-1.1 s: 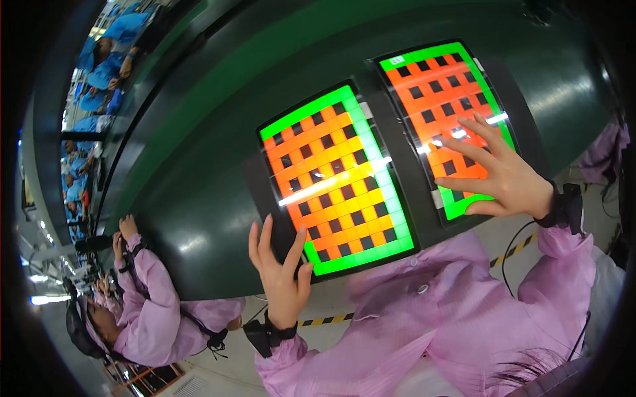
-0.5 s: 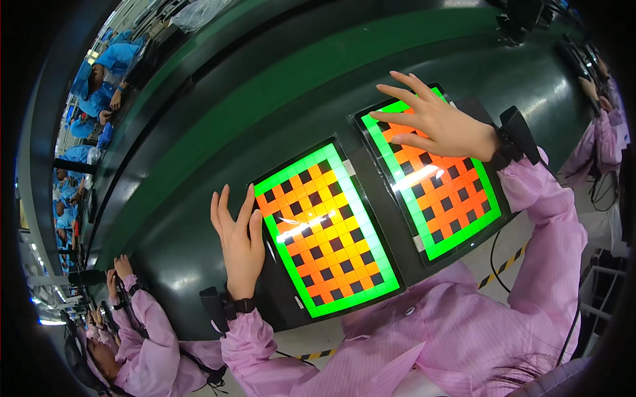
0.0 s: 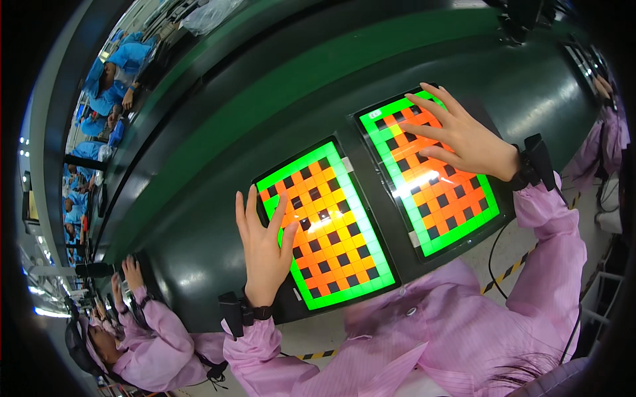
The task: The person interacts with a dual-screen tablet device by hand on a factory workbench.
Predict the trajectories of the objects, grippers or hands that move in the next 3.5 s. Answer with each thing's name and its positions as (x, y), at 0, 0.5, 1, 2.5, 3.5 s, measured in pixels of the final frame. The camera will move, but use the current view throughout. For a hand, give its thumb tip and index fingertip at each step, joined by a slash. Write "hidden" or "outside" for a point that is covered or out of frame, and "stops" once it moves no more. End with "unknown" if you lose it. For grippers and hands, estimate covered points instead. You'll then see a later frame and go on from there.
left hand: (289, 223)/(284, 197) (317, 207)/(310, 178) (273, 217)/(267, 194) (303, 267)/(292, 242) (352, 273)/(340, 246)
right hand: (422, 154)/(408, 127) (458, 130)/(452, 108) (449, 138)/(441, 115) (433, 202)/(423, 170) (473, 205)/(474, 176)

